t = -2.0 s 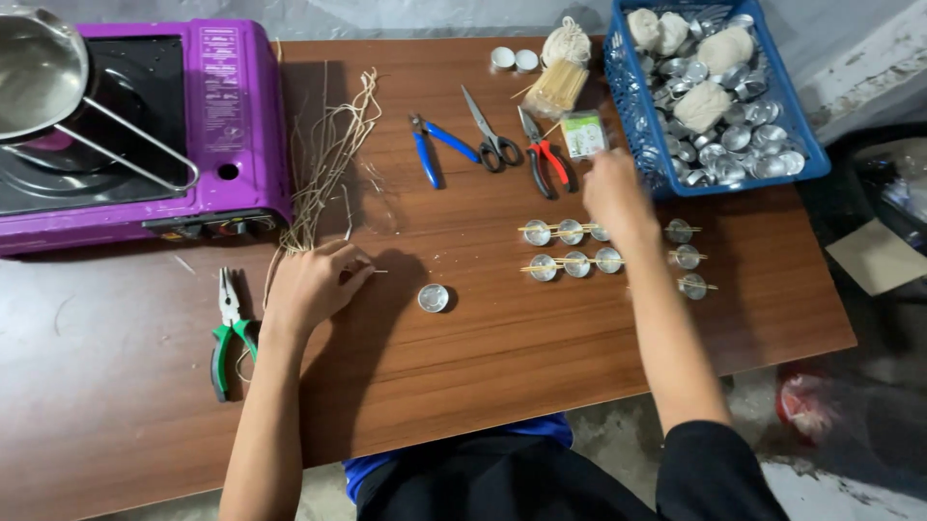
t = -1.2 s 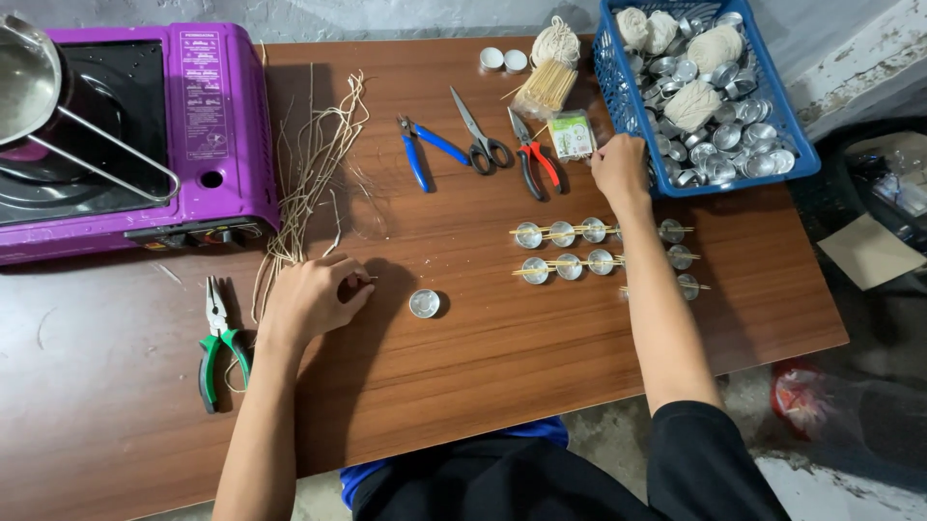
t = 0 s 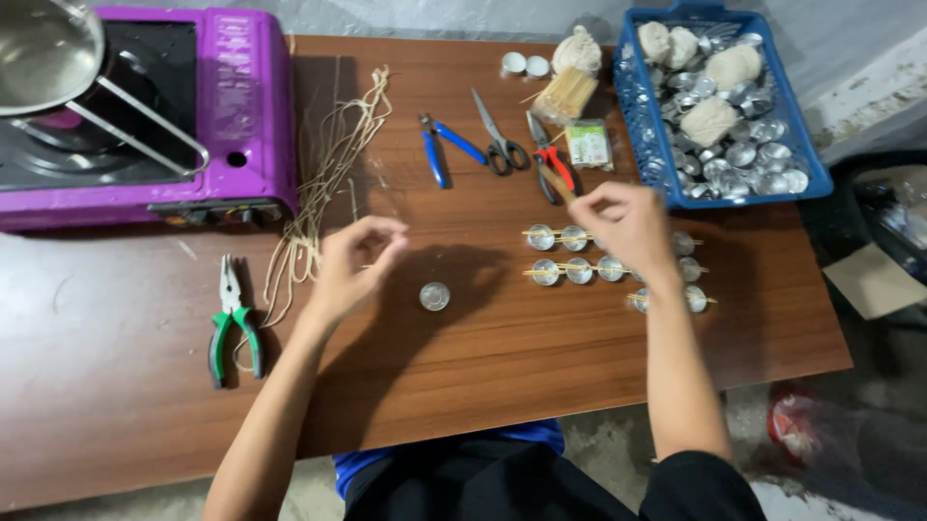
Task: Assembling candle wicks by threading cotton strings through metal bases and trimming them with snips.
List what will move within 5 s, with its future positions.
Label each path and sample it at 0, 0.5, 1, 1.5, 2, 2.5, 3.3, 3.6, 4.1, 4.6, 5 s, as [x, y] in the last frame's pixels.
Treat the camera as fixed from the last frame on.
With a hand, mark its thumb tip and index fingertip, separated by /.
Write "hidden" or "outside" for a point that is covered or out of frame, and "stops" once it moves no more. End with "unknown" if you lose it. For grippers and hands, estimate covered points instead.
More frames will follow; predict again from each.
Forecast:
pair of wooden toothpicks: [559, 187] [440, 235] [440, 241] [446, 247] [453, 261] stops
left hand: [409, 246]/[409, 230] [453, 244]/[445, 233] [447, 247]/[431, 225] [452, 253]/[429, 224] [449, 258]/[427, 228] [365, 218]/[360, 212] [370, 212]/[365, 210] [363, 196]/[363, 189] [380, 187]/[373, 179] stops
right hand: [574, 204]/[572, 204] [453, 259]/[453, 249] [446, 265]/[447, 258] [446, 266]/[449, 254] [451, 270]/[453, 264] [453, 270]/[460, 262] [408, 137]/[406, 136] [410, 150]/[408, 143] [403, 172]/[399, 161] [418, 158]/[417, 148] [426, 173]/[461, 140]

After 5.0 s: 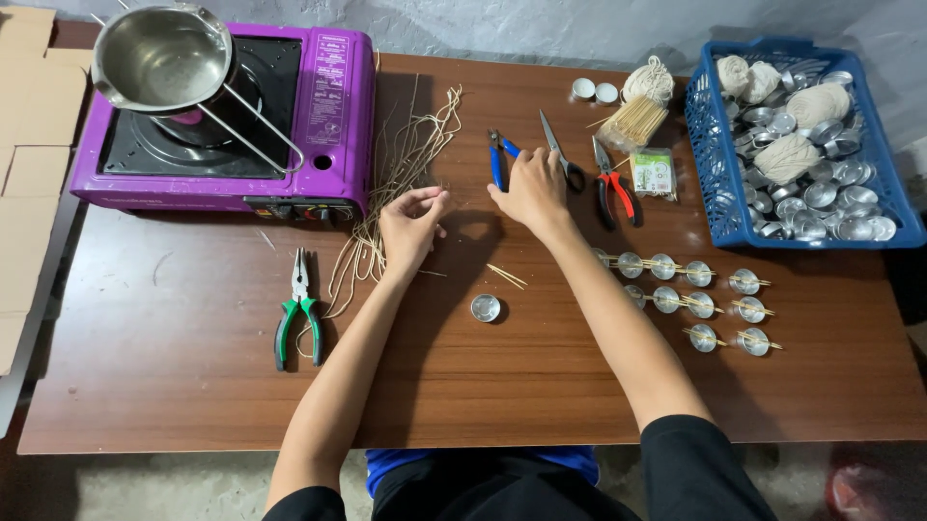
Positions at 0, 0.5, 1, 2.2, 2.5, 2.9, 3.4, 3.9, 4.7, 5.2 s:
blue-handled snips: [504, 158] [514, 200] [494, 245] [492, 237] [496, 233] [502, 226] [513, 228] [510, 236] [505, 151] [517, 161]
left hand: [448, 195]/[439, 191] [445, 194]/[438, 192] [447, 195]/[440, 193] [447, 195]/[440, 194] [445, 194]/[439, 193] [440, 195]/[434, 194] [454, 202]/[445, 182] [425, 192]/[424, 191] [429, 208]/[427, 199] [446, 214]/[444, 207]
right hand: [490, 190]/[527, 160] [521, 198]/[522, 218] [487, 245]/[497, 255] [488, 227]/[497, 254] [490, 231]/[494, 242] [497, 228]/[505, 228] [508, 238]/[520, 222] [508, 247]/[523, 231] [491, 162]/[531, 145] [501, 243]/[514, 237]

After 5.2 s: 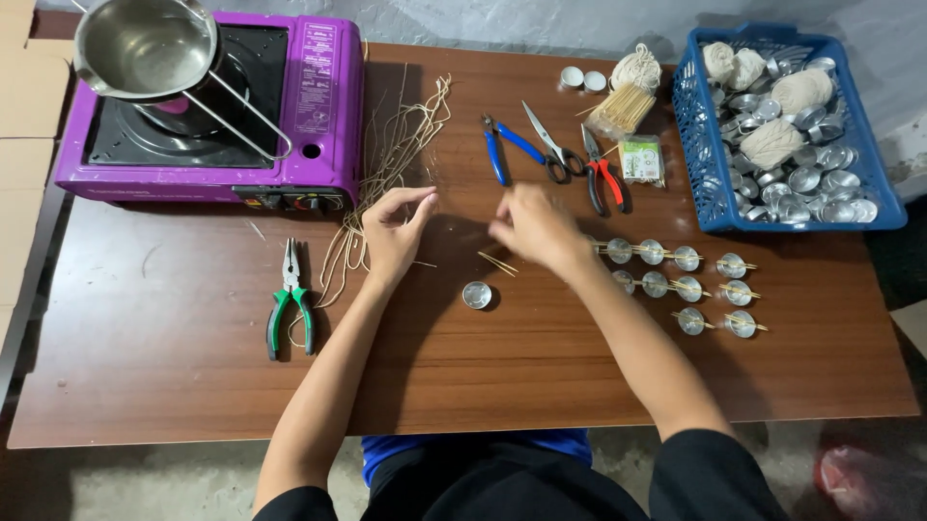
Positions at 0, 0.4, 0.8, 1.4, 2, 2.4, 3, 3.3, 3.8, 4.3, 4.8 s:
pair of wooden toothpicks: [498, 263] [499, 260] [495, 242] [501, 240] [502, 237] [499, 238] [500, 237] [498, 237] stops
left hand: [437, 198]/[434, 190] [472, 220]/[471, 210] [476, 228]/[478, 217] [492, 238]/[494, 227] [502, 241]/[500, 228] [496, 244]/[493, 234] [497, 242]/[495, 230] [496, 241]/[495, 234] stops
right hand: [492, 227]/[505, 222] [502, 273]/[515, 272] [496, 255]/[498, 250] [499, 248]/[499, 238] [502, 240]/[500, 224] [499, 242]/[496, 228] [499, 239]/[498, 229] [500, 237]/[498, 229] [508, 233]/[498, 237] [500, 235]/[496, 232] [497, 235]/[493, 229]

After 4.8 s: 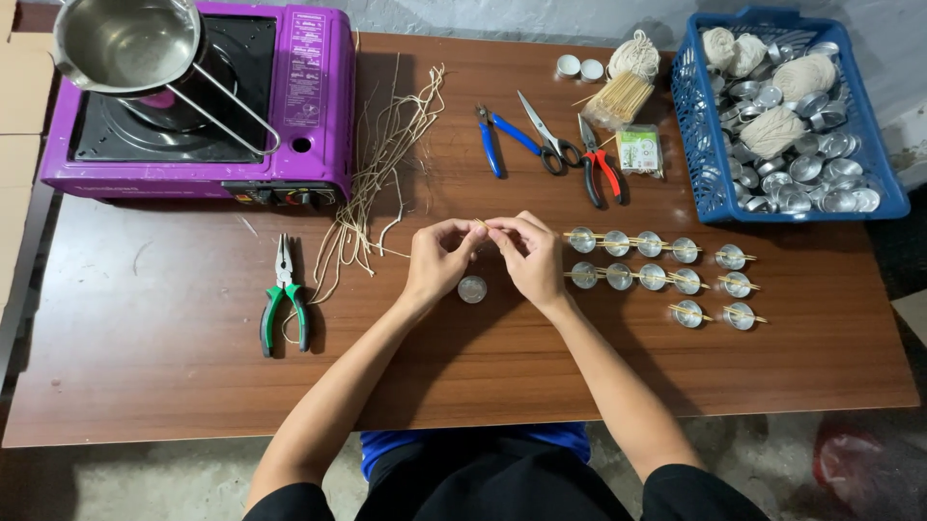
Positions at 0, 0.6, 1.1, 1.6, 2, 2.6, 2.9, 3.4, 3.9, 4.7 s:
pair of wooden toothpicks: [485, 227] [486, 232] [485, 234] [482, 234] [479, 242] [485, 234] [482, 246] [485, 229] [484, 240] [487, 229]
left hand: [486, 230]/[488, 228] [475, 231]/[477, 233] [477, 238]/[476, 237] [466, 230]/[458, 241] [468, 235]/[460, 238] [472, 233]/[461, 241] [463, 234]/[456, 237] [476, 243]/[475, 239] [469, 236]/[458, 237] [476, 240]/[472, 239]
right hand: [491, 229]/[486, 223] [500, 233]/[491, 230] [491, 232]/[488, 232] [497, 234]/[492, 233] [488, 242]/[488, 241] [497, 234]/[494, 231] [492, 246]/[490, 245] [495, 231]/[494, 228] [495, 243]/[491, 238] [493, 231]/[491, 229]

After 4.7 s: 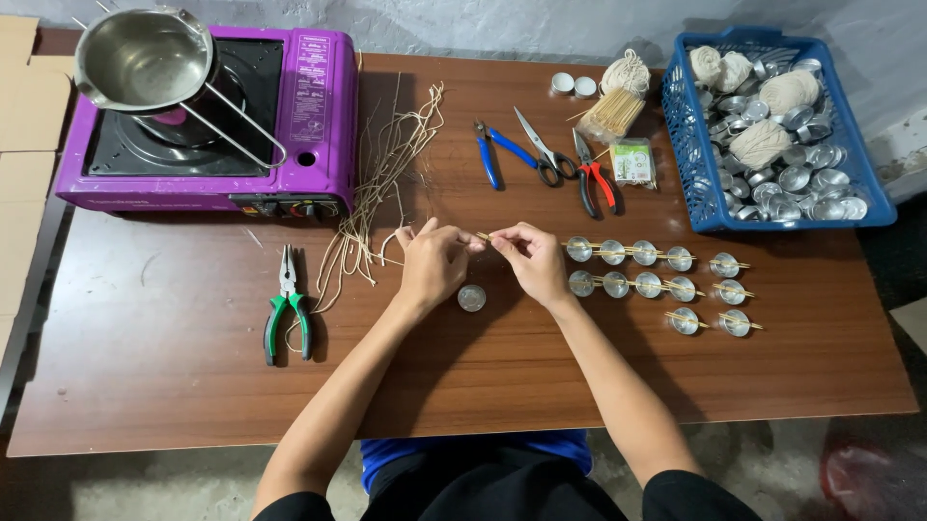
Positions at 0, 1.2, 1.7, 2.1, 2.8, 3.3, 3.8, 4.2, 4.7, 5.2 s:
red and black pliers: [591, 171] [591, 171] [591, 171] [591, 171] [591, 171] [591, 171] [591, 171] [591, 171] [589, 167] [554, 200]
pair of wooden toothpicks: [485, 237] [483, 250] [483, 251] [489, 242] [484, 246] [487, 241] [484, 241] [473, 245] [468, 216] [471, 217]
left hand: [475, 248]/[471, 247] [477, 251]/[476, 236] [483, 248]/[489, 244] [484, 245]/[490, 239] [486, 247]/[480, 245] [484, 242]/[483, 240] [480, 239]/[481, 242] [467, 229]/[466, 227] [459, 215]/[456, 201] [463, 218]/[446, 202]
right hand: [491, 239]/[489, 237] [488, 252]/[486, 250] [484, 252]/[484, 251] [494, 242]/[492, 241] [485, 248]/[485, 243] [489, 244]/[487, 240] [487, 245]/[483, 239] [580, 187]/[593, 176] [586, 176]/[604, 182] [579, 212]/[572, 219]

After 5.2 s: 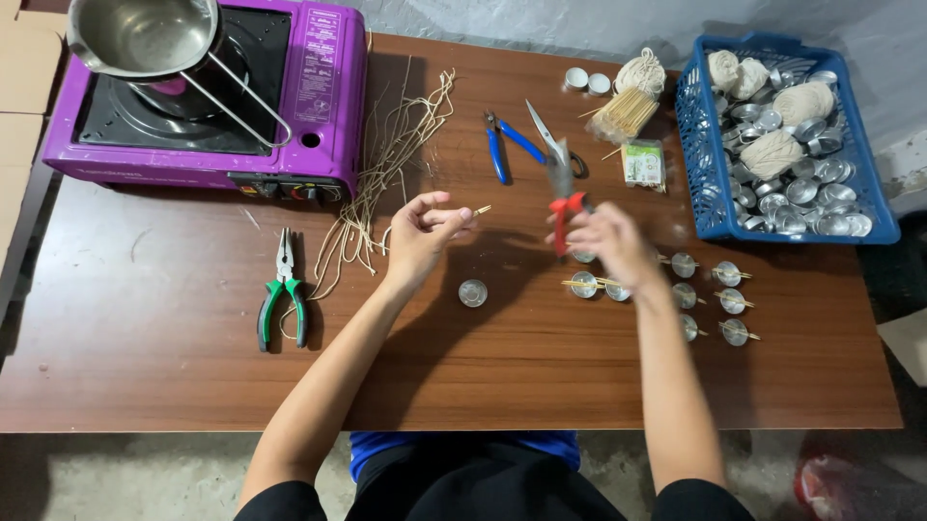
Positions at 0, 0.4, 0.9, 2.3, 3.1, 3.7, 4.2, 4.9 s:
red and black pliers: [566, 201] [498, 243] [493, 241] [496, 241] [497, 240] [500, 242] stops
left hand: [470, 214]/[453, 196] [457, 203]/[435, 193] [460, 204]/[435, 193] [466, 207]/[467, 204] [470, 207]/[470, 206] [475, 209]/[475, 208] [484, 215]/[481, 213] [485, 218]/[484, 217]
right hand: [589, 215]/[581, 221] [511, 257]/[517, 267] [504, 265]/[512, 266] [494, 258]/[504, 266] [497, 258]/[505, 265] [502, 260]/[509, 267] [504, 257]/[504, 263] [505, 257]/[512, 267]

